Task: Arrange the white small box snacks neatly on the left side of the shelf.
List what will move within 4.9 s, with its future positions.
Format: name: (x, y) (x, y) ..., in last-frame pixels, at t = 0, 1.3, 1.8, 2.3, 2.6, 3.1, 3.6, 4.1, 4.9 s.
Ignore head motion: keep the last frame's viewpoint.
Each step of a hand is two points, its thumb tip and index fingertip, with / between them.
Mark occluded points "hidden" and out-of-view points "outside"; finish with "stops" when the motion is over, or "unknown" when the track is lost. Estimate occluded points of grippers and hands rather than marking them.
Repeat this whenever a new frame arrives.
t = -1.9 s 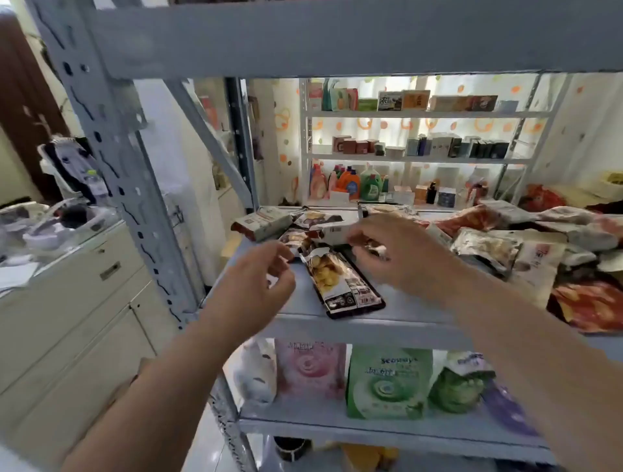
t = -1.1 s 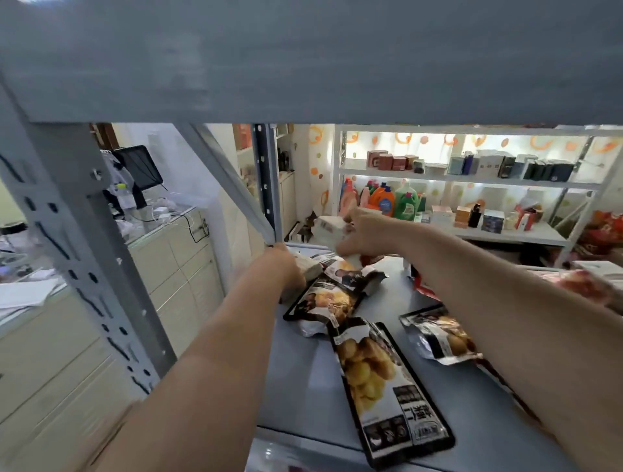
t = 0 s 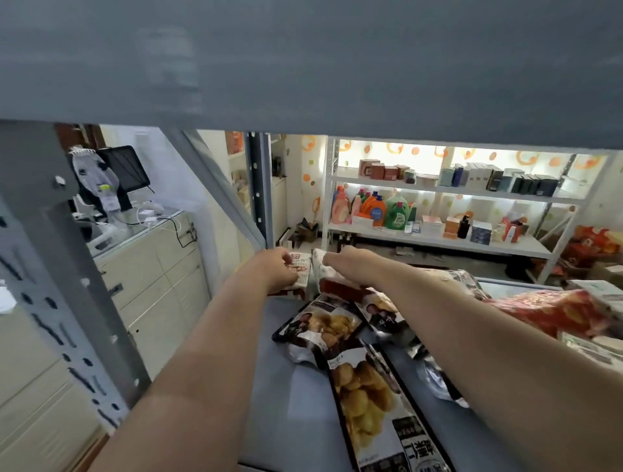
small white snack box: (298, 272) (292, 267) (292, 264) (294, 253) (289, 263) stops
small white snack box: (336, 277) (326, 282) (344, 267) stops
small white snack box: (619, 302) (619, 302) (619, 302) (619, 302) (619, 302) (619, 302) outside (616, 310) (555, 271)
small red snack pouch: (434, 305) (434, 305) (434, 305) (434, 305) (438, 304) (423, 301) (410, 299) stops
left hand: (296, 275)/(292, 260) (281, 268)/(284, 256) (281, 265)/(283, 258) (306, 274)/(302, 267) (383, 303)/(387, 276) (566, 335)/(573, 298) outside outside/(621, 292) outside/(602, 274)
right hand: (325, 259)/(341, 258) (351, 290)/(305, 261) (319, 253)/(358, 215) (356, 258)/(365, 247) (446, 315)/(442, 290) outside outside outside outside

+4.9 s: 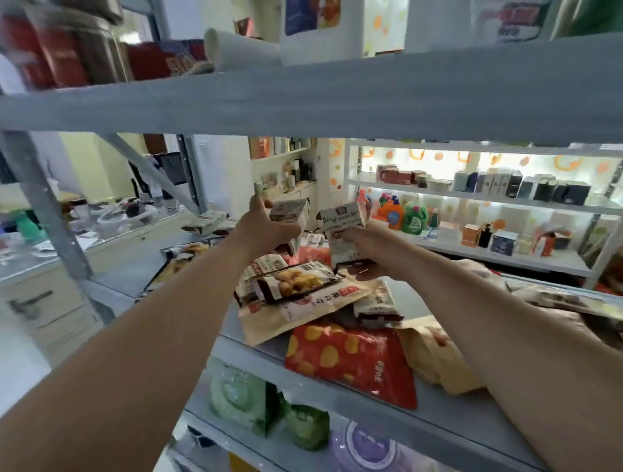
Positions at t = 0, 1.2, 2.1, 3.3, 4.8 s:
small white snack box: (287, 214) (170, 241) (159, 234) (153, 238) (153, 238)
small white snack box: (343, 234) (183, 244) (187, 236) (182, 242) (182, 242)
black chestnut pouch: hidden hidden (207, 265) (242, 264) (242, 264)
black chestnut pouch: hidden hidden (209, 243) (288, 234) (264, 237)
black chestnut pouch: (288, 236) (288, 236) (288, 236) hidden (283, 222)
small red snack pouch: (311, 253) (311, 253) (311, 253) (286, 259) (291, 251)
left hand: (297, 228)/(272, 207) (160, 245)/(155, 237) (173, 245)/(188, 242) (267, 248)/(287, 234) (227, 252)/(238, 234)
right hand: (341, 234)/(344, 240) (163, 230)/(185, 242) (207, 257)/(222, 248) (265, 254)/(279, 247) (263, 226)/(297, 222)

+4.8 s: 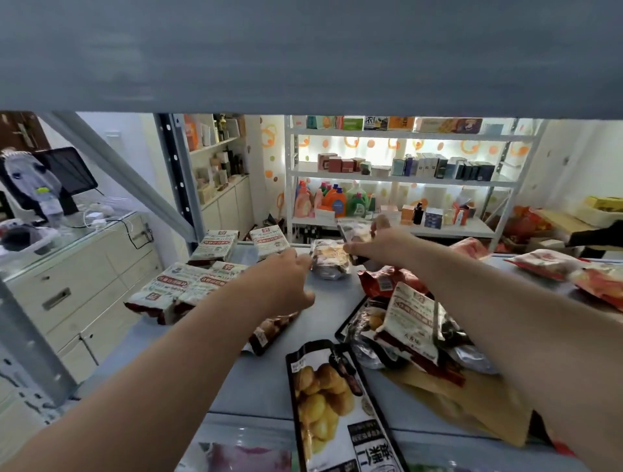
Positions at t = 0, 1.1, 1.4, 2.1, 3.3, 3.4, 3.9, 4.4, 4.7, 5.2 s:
small white snack box: (411, 323) (411, 323) (411, 323) (455, 340) (436, 304) stops
black chestnut pouch: (339, 409) (339, 409) (339, 409) (339, 409) (348, 431) (358, 435) (328, 424) (296, 311) (337, 286) (355, 304)
black chestnut pouch: (273, 329) (278, 321) (304, 316) (324, 307) (313, 312) (313, 312) (313, 312) (313, 312) (313, 312) (298, 320)
black chestnut pouch: (358, 236) (364, 259) (371, 261) stops
black chestnut pouch: (367, 331) (367, 331) (360, 347) (382, 328) (374, 336) (366, 333) (369, 327) (401, 338) stops
left hand: (313, 292)/(309, 262) (305, 320)/(291, 293) (328, 304)/(305, 302) (368, 320)/(352, 286) (373, 379)/(357, 337) outside/(368, 372) outside/(341, 369) (260, 323)/(269, 291) (300, 288)/(295, 272) (307, 344)/(315, 322)
right hand: (344, 247)/(373, 234) (353, 270)/(355, 252) (353, 324)/(356, 313) (409, 306)/(413, 310) (353, 343)/(355, 309) (348, 347)/(348, 317) (395, 365)/(362, 328) (361, 332)/(345, 304) (360, 314)/(369, 287) (361, 336)/(372, 303)

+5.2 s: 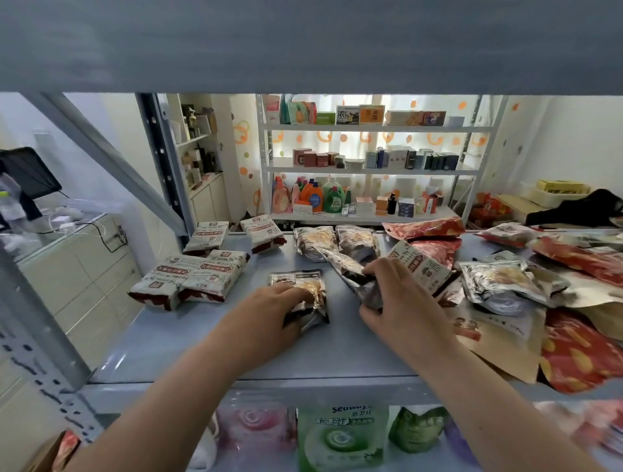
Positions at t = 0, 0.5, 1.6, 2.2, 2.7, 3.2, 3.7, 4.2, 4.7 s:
small white snack box: (421, 268) (421, 268) (421, 268) (405, 257) (431, 260) hidden hidden hidden (431, 264)
black chestnut pouch: (352, 274) (337, 307) (329, 326) (302, 339) (305, 331) (295, 336) stops
black chestnut pouch: (300, 295) (309, 277) (324, 278) (324, 278) (317, 278) (327, 278) (322, 287) (322, 287) (330, 271)
black chestnut pouch: (501, 284) (501, 284) (477, 283) (525, 274) stops
left hand: (312, 314)/(317, 295) (297, 276)/(302, 259) (379, 362)/(354, 303) (341, 324)/(339, 281) (342, 323)/(343, 283) (348, 291)/(340, 259) (335, 255)/(324, 233) (336, 256)/(324, 229) (339, 286)/(339, 260)
right hand: (360, 301)/(368, 271) (344, 357)/(350, 322) (492, 297)/(482, 281) (391, 296)/(385, 282) (439, 309)/(417, 271) (389, 261)/(376, 242) (359, 248)/(350, 238) (362, 251)/(348, 233) (377, 297)/(394, 294)

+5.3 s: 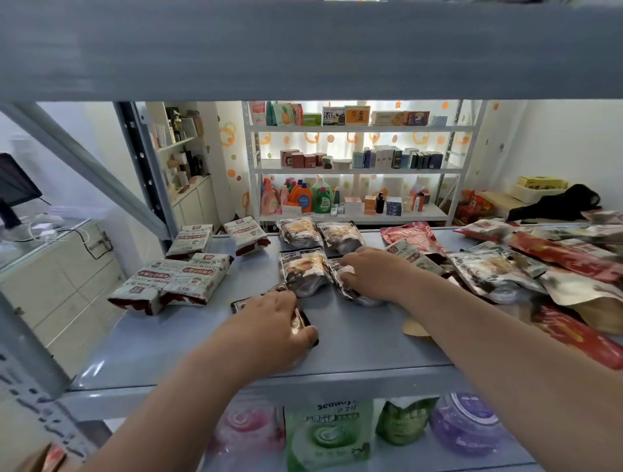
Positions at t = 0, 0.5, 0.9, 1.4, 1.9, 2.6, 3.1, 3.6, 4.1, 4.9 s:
black chestnut pouch: (275, 316) (302, 354) (317, 329) stops
black chestnut pouch: (352, 280) (359, 276) (359, 276) (359, 276) (359, 276) (359, 276) (359, 276) (351, 270) (355, 265) (352, 264)
black chestnut pouch: (492, 273) (492, 273) (471, 270) (493, 273) (524, 260) (548, 245) (527, 228) (416, 285) (380, 320) (386, 319)
tan kraft paper pouch: (451, 330) (451, 330) (451, 330) (451, 330) (481, 317) (487, 292) (506, 288) (489, 292) stops
left hand: (316, 327)/(296, 309) (340, 403)/(335, 341) (351, 368)/(342, 316) (405, 308)/(398, 252) (464, 308)/(445, 266) (580, 369)/(579, 307) (581, 355)/(548, 269) (375, 305)/(367, 280) (341, 285)/(353, 260) (397, 279)/(392, 246)
right hand: (343, 272)/(345, 265) (378, 297)/(378, 289) (441, 275)/(438, 255) (475, 287)/(475, 258) (505, 280)/(508, 253) (542, 265)/(541, 238) (528, 248)/(524, 219) (417, 310)/(411, 278) (377, 338)/(379, 307) (435, 266)/(431, 237)

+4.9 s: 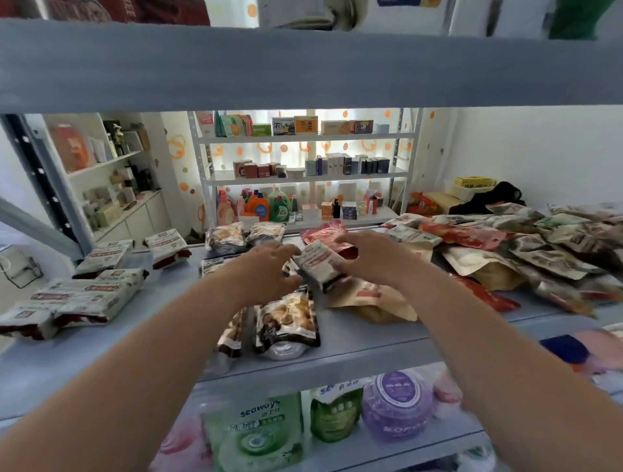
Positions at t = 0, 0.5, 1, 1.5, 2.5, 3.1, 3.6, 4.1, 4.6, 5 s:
small white snack box: (39, 307) (39, 307) (39, 307) (39, 307) (39, 307) (78, 289) stops
small white snack box: (102, 296) (102, 296) (102, 296) (102, 296) (107, 286) (143, 284) stops
small white snack box: (319, 265) (335, 270) (333, 240) (192, 275) (11, 389) (60, 366) (48, 337) (37, 349) (28, 366) (28, 366)
small white snack box: (414, 236) (409, 233) (395, 215) (255, 239) (117, 354) (117, 354) (132, 345) (120, 334) (122, 344) (122, 344)
left hand: (302, 278)/(300, 247) (341, 281)/(344, 262) (336, 269)/(349, 251) (192, 302)/(206, 270) (41, 325)/(42, 305) (88, 317)/(81, 298) (68, 346)/(46, 323) (54, 366)/(53, 338) outside outside
right hand: (335, 262)/(336, 236) (406, 247)/(408, 236) (389, 233)/(404, 211) (241, 237)/(267, 214) (58, 329)/(72, 303) (102, 312)/(123, 279) (84, 375)/(95, 336) (67, 394)/(80, 331) outside outside

